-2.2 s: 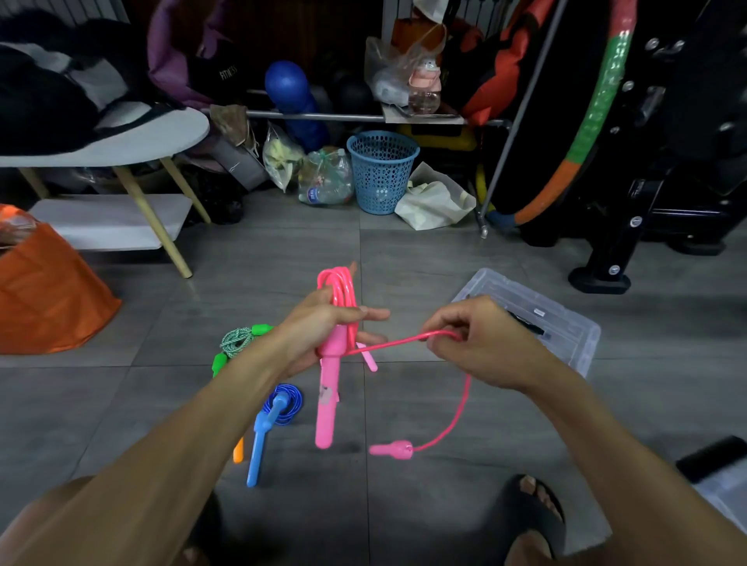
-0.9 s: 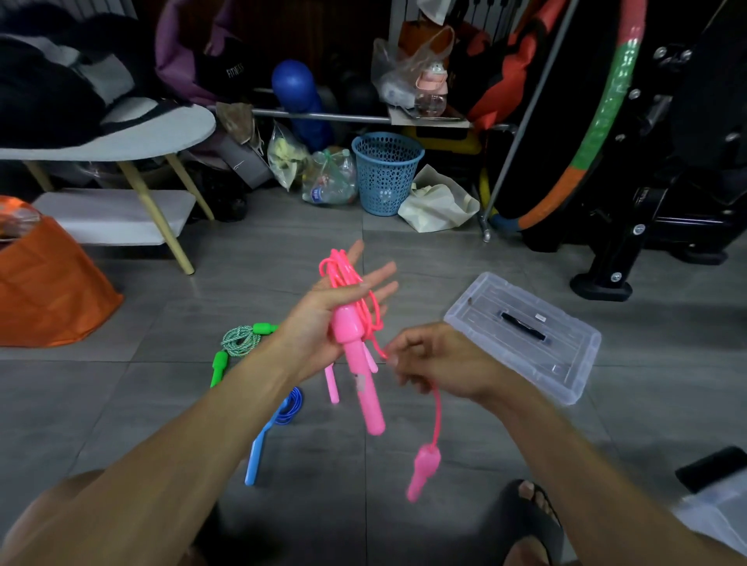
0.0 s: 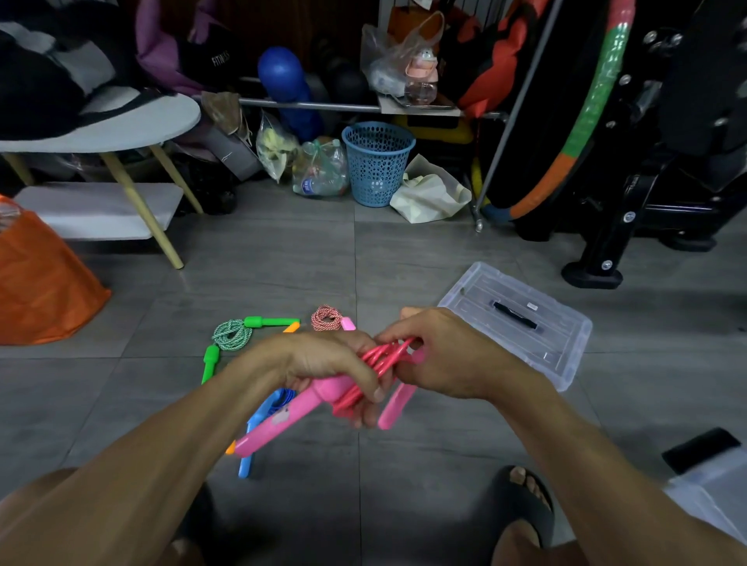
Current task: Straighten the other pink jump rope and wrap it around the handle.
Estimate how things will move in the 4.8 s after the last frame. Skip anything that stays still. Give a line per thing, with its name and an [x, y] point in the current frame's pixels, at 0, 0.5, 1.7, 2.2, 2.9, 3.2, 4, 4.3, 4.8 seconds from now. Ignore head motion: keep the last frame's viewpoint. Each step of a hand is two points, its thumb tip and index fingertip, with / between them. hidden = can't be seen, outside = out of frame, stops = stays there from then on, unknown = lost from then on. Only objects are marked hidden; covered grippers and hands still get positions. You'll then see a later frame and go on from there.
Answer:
bright pink jump rope: [368, 376] [376, 369] [360, 404] [365, 396] [372, 359] [369, 339] [352, 327] [357, 329] [355, 336]
left hand: [378, 402]/[381, 400] [366, 379]/[375, 353] [352, 391]/[375, 371] [354, 388]/[374, 366] [365, 358]/[373, 334] [360, 332]/[366, 311] [344, 316]/[338, 311] [341, 318]/[338, 314] [344, 330]/[348, 312]
right hand: [388, 365]/[368, 351] [395, 348]/[401, 358] [414, 286]/[408, 314] [419, 301]/[421, 286] [392, 312]/[381, 305] [385, 309]/[365, 311] [400, 343]/[403, 332] [396, 333]/[408, 345] [403, 342]/[397, 319]

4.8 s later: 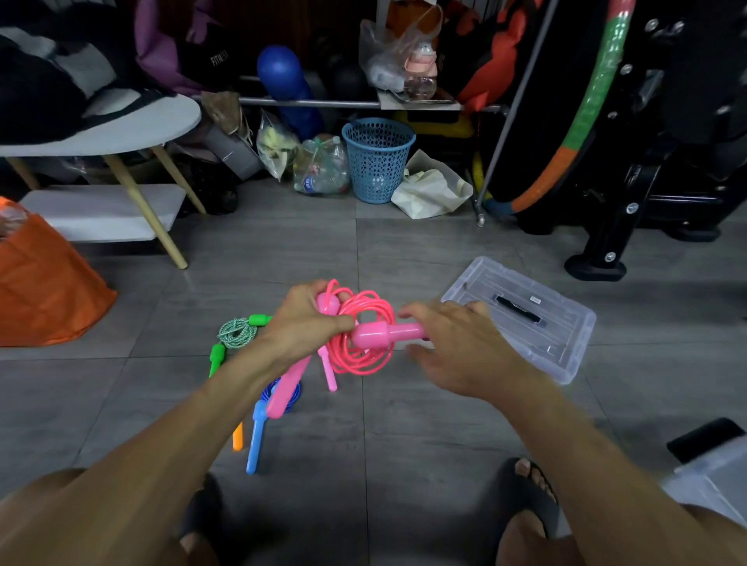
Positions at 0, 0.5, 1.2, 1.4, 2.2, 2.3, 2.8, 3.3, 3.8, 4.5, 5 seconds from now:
bright pink jump rope: [358, 331] [348, 326] [342, 318] [340, 319] [407, 317] [409, 314] [410, 321] [407, 323] [391, 296] [460, 334] [569, 376]
left hand: [348, 326]/[351, 307] [331, 316]/[328, 305] [334, 304]/[333, 288] [324, 306]/[324, 293] [389, 319]/[387, 301] [392, 314]/[387, 297] [389, 334]/[397, 303] [391, 330]/[392, 301] [387, 300]/[373, 278] [451, 336]/[452, 303] [536, 351]/[532, 337]
right hand: [406, 336]/[399, 313] [438, 311]/[426, 307] [390, 354]/[383, 312] [432, 323]/[426, 290] [474, 252]/[456, 257] [479, 253]/[455, 259] [485, 270]/[476, 264] [442, 273]/[419, 277] [383, 330]/[397, 280] [530, 373]/[516, 324] [645, 387]/[660, 405]

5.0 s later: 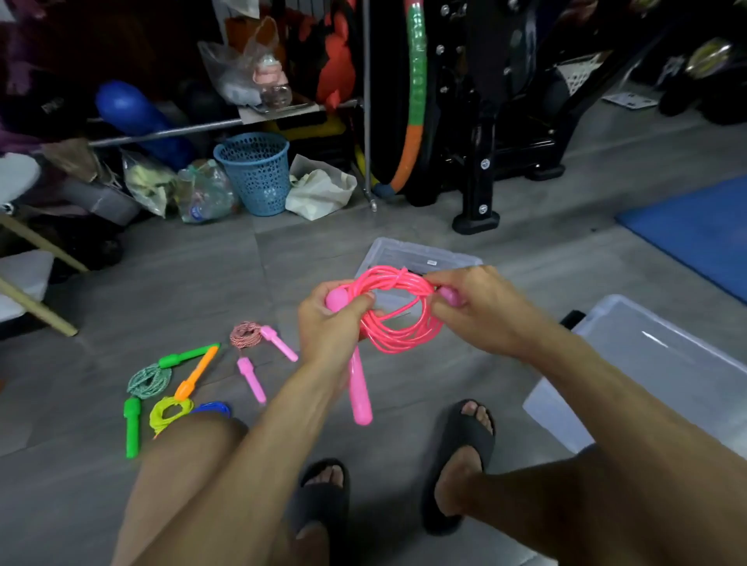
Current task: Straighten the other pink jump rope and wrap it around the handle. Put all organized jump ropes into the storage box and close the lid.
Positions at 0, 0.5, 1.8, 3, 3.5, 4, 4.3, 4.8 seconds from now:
bright pink jump rope: [392, 309] [610, 306] [511, 359] hidden hidden hidden hidden hidden
blue jump rope: [211, 410] [211, 410] [211, 410] [211, 410] [211, 410] [207, 418] [211, 415] [193, 377]
yellow jump rope with orange handles: [170, 413] [170, 413] [170, 413] [170, 413] [170, 413] [179, 405] [183, 387] [198, 336]
left hand: [371, 298]/[363, 288] [618, 298]/[604, 306] [494, 319]/[490, 309] [234, 362]/[233, 365] [201, 414]/[192, 416] [206, 423]/[195, 420] [212, 411]/[205, 410] [188, 375]/[187, 368]
right hand: [437, 298]/[451, 308] [649, 269]/[639, 276] [533, 341]/[531, 349] [266, 293]/[269, 285] [195, 370]/[199, 364] [171, 394]/[175, 389] [180, 374]/[185, 367] [196, 323]/[202, 318]

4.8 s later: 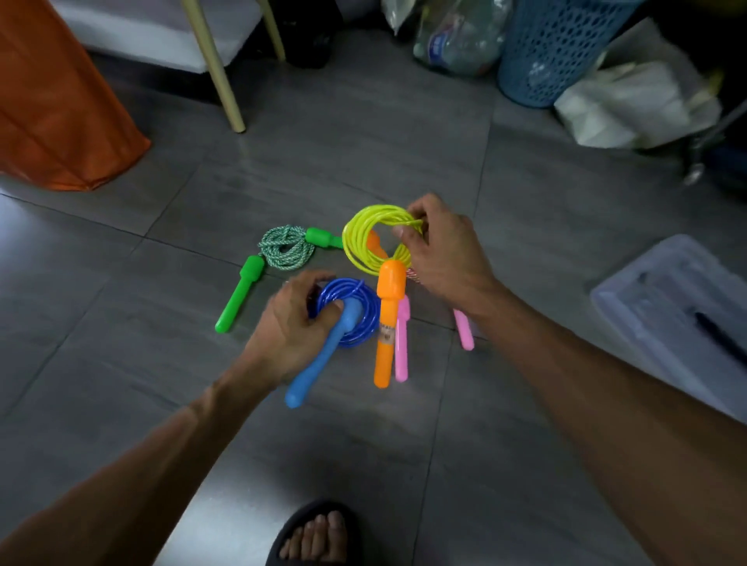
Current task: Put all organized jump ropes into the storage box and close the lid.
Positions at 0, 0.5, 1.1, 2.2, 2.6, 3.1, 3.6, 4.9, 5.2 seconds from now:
blue jump rope: [347, 313] hidden hidden outside outside outside stops
yellow jump rope with orange handles: [382, 240] outside hidden outside outside stops
red-white braided jump rope with pink handles: [432, 321] [432, 321] [432, 321] [432, 321] [432, 321] [432, 321] [432, 321] [412, 251] [386, 226]
left hand: [340, 303]/[342, 285] [719, 335]/[677, 249] unknown
right hand: [396, 222]/[406, 218] outside unknown

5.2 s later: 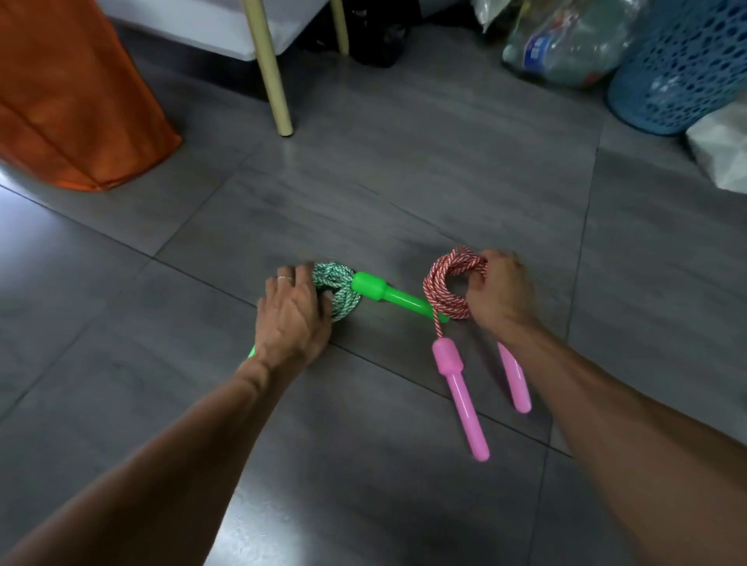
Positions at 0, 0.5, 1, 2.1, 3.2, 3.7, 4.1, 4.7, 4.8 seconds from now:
green braided jump rope: [329, 292] [343, 329] [461, 360] hidden outside stops
red-white braided jump rope with pink handles: [456, 284] [437, 267] [689, 290] hidden hidden hidden hidden hidden hidden
left hand: [327, 291]/[310, 267] [335, 335]/[326, 306] [450, 374]/[465, 329] unknown
right hand: [478, 271]/[478, 258] [457, 253]/[456, 239] [730, 264]/[721, 225] unknown

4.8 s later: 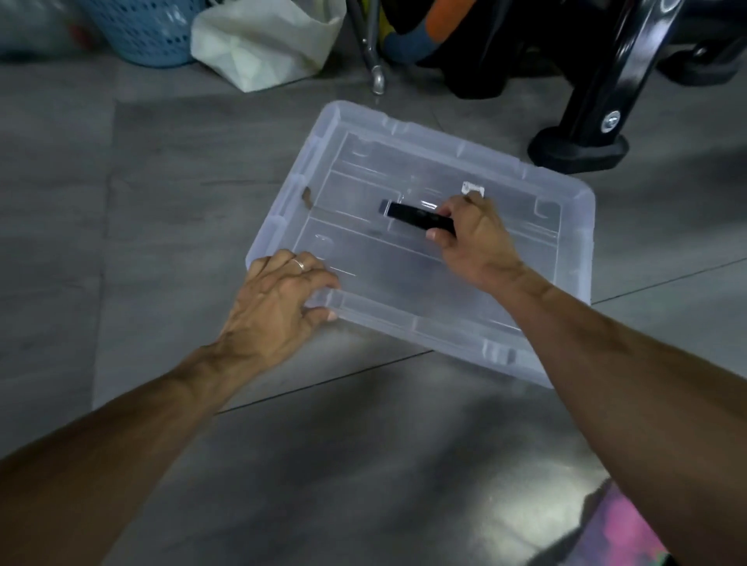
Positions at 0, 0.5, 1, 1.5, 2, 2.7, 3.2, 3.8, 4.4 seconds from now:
clear plastic lid with black handle: [426, 233] [569, 116] outside outside outside outside outside outside outside
left hand: [334, 316]/[336, 285] [319, 293]/[326, 189] unknown
right hand: [431, 227]/[440, 211] [577, 54]/[591, 23] unknown

